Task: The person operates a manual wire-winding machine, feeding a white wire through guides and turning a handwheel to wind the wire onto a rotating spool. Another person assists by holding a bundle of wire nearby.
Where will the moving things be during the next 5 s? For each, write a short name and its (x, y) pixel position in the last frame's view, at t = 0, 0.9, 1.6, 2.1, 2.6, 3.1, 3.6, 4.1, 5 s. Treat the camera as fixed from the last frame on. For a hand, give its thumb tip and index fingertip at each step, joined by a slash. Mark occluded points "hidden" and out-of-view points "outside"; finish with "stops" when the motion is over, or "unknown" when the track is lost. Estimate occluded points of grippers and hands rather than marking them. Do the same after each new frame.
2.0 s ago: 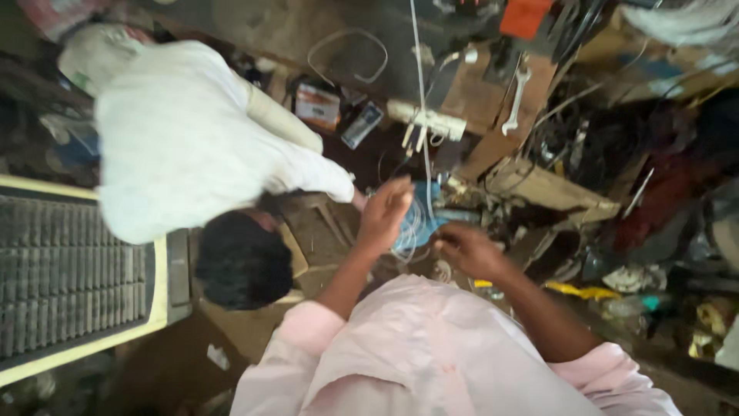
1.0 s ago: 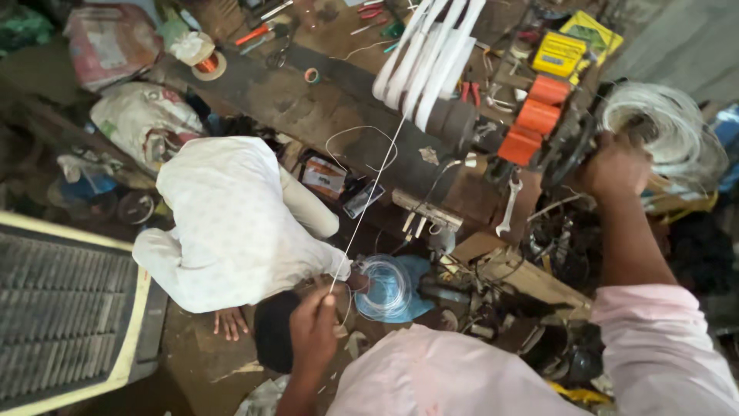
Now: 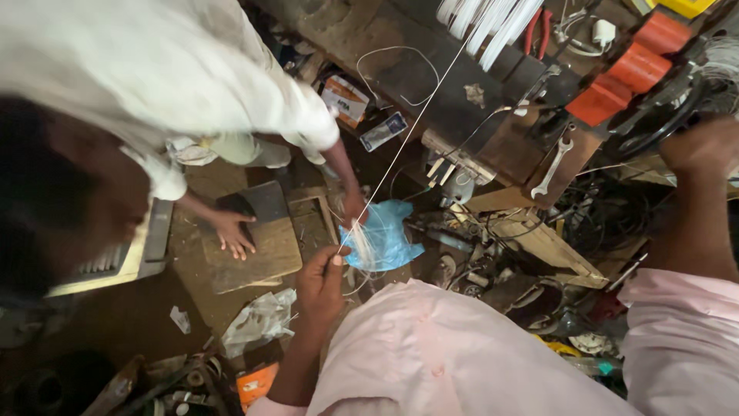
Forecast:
white wire strand: (385, 179) (384, 183) (387, 185) (392, 185) (389, 185) (399, 159) (407, 124) (436, 85) (445, 84)
black handwheel: (661, 121) (667, 119) (662, 117) (662, 119) (662, 117) (659, 122) (652, 118) (664, 134) (659, 140)
stepped spool wound with white wire: (497, 21) (497, 21) (497, 21) (497, 21) (500, 9) outside outside outside outside
left hand: (339, 258)/(347, 252) (337, 268)/(344, 262) (343, 265)/(350, 259) (347, 264)/(355, 259) (345, 260)/(352, 255) (356, 239)/(363, 232) (376, 184)/(376, 176) (394, 141)/(397, 134) (423, 116)/(427, 109)
right hand: (659, 122)/(684, 123) (652, 120)/(674, 113) (646, 112)/(668, 95) (651, 112)/(667, 99) (648, 111)/(663, 100) (657, 108)/(690, 103) (668, 96)/(698, 99) (690, 107)/(714, 102) (670, 120)/(695, 126)

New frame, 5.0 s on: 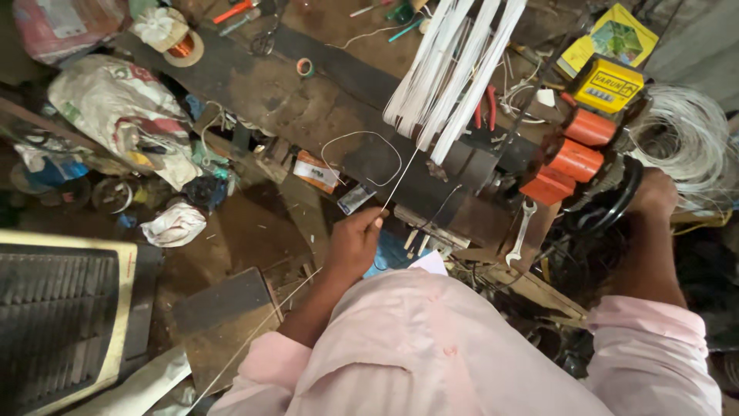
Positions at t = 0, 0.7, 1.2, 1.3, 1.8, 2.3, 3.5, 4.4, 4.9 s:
white wire strand: (398, 183) (398, 179) (393, 192) (392, 196) (392, 191) (385, 190) (269, 286) (371, 197) (386, 181)
stepped spool wound with white wire: (456, 75) (460, 92) (456, 86) (457, 86) (459, 85) (462, 85) hidden (449, 61) (466, 76)
left hand: (381, 218)/(384, 209) (379, 222)/(383, 211) (375, 234)/(379, 224) (374, 235)/(378, 225) (375, 231)/(378, 221) (363, 233)/(366, 223) (367, 210)/(371, 190) (348, 243)/(349, 228) (355, 240)/(357, 225)
right hand: (613, 178)/(637, 180) (602, 178)/(627, 177) (597, 178)/(621, 177) (598, 180)/(622, 173) stops

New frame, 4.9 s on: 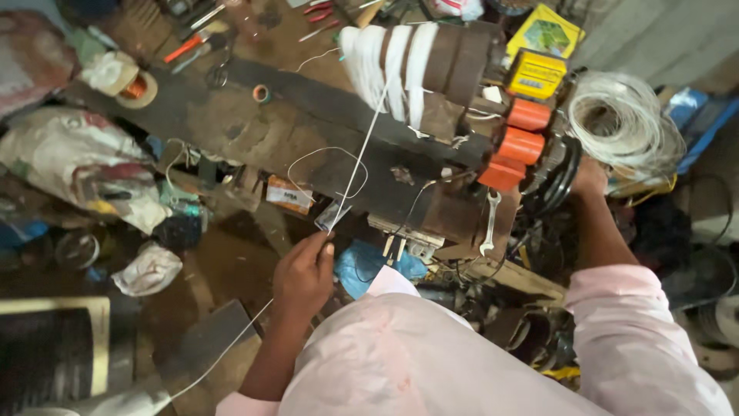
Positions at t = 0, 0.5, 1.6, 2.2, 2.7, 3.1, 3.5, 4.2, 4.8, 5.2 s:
white wire strand: (350, 185) (350, 180) (355, 173) (359, 162) stops
black handwheel: (557, 177) (551, 177) (552, 175) (541, 170) stops
stepped spool wound with white wire: (410, 75) (408, 64) (410, 61) stops
left hand: (328, 247)/(328, 233) (330, 239)/(331, 223) (336, 229)/(339, 219) (336, 227)/(338, 216) (336, 227)/(338, 215) stops
right hand: (553, 159)/(569, 159) (550, 170)/(567, 164) (543, 172)/(559, 154) (542, 170)/(556, 161) stops

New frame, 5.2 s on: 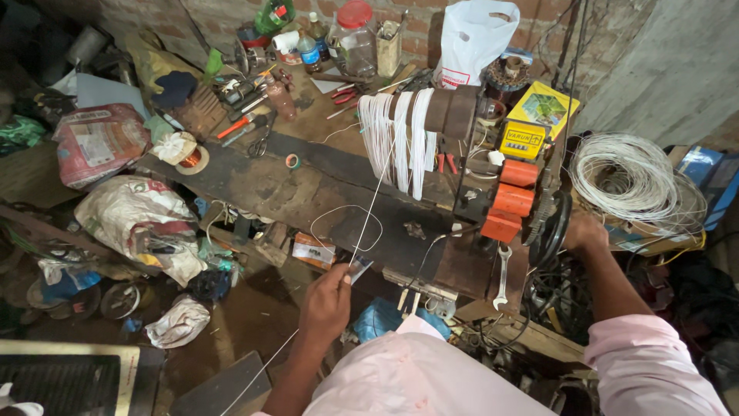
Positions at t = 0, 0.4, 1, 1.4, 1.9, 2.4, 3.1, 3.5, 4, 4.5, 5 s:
right hand: (549, 226)/(564, 222) (551, 224)/(563, 221) (550, 226)/(564, 219) (550, 223)/(561, 221) (552, 226)/(571, 223) (552, 230)/(568, 223) (540, 214)/(556, 206) (554, 231)/(571, 223) (559, 230)/(574, 227) (561, 227)/(574, 221) (554, 232)/(574, 220)

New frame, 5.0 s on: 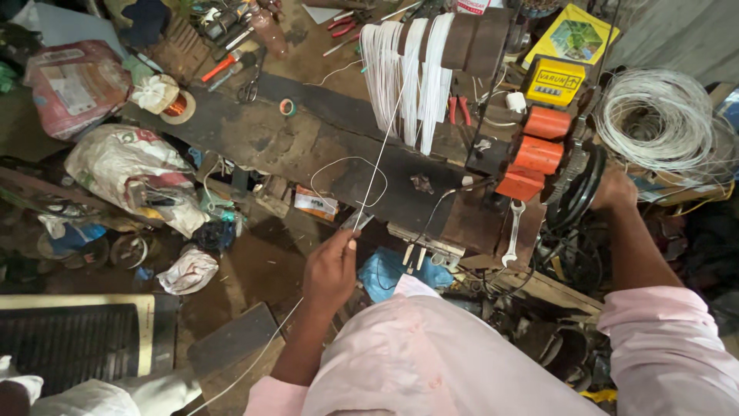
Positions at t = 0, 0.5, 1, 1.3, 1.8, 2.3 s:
white wire strand: (371, 185) (369, 186) (369, 185) (371, 184) (370, 189) (365, 211)
left hand: (352, 242)/(356, 232) (351, 240)/(355, 229) (353, 237)/(356, 226) (355, 237)/(358, 226) (352, 241)/(354, 231) (349, 265)/(351, 257)

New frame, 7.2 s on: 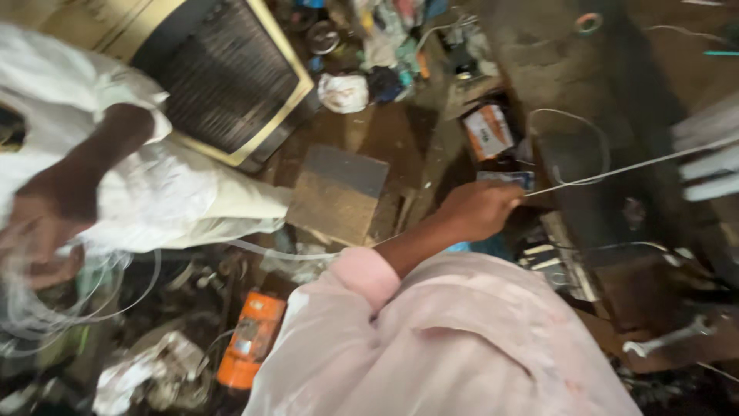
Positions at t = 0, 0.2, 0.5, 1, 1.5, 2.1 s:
white wire strand: (566, 185) (582, 182) (593, 185) (597, 187) (603, 193) (599, 194)
left hand: (514, 203)/(519, 199) (519, 207)/(520, 205) (517, 208)/(522, 206) (526, 209)/(531, 207) (542, 210)/(547, 210) (539, 213)/(546, 211)

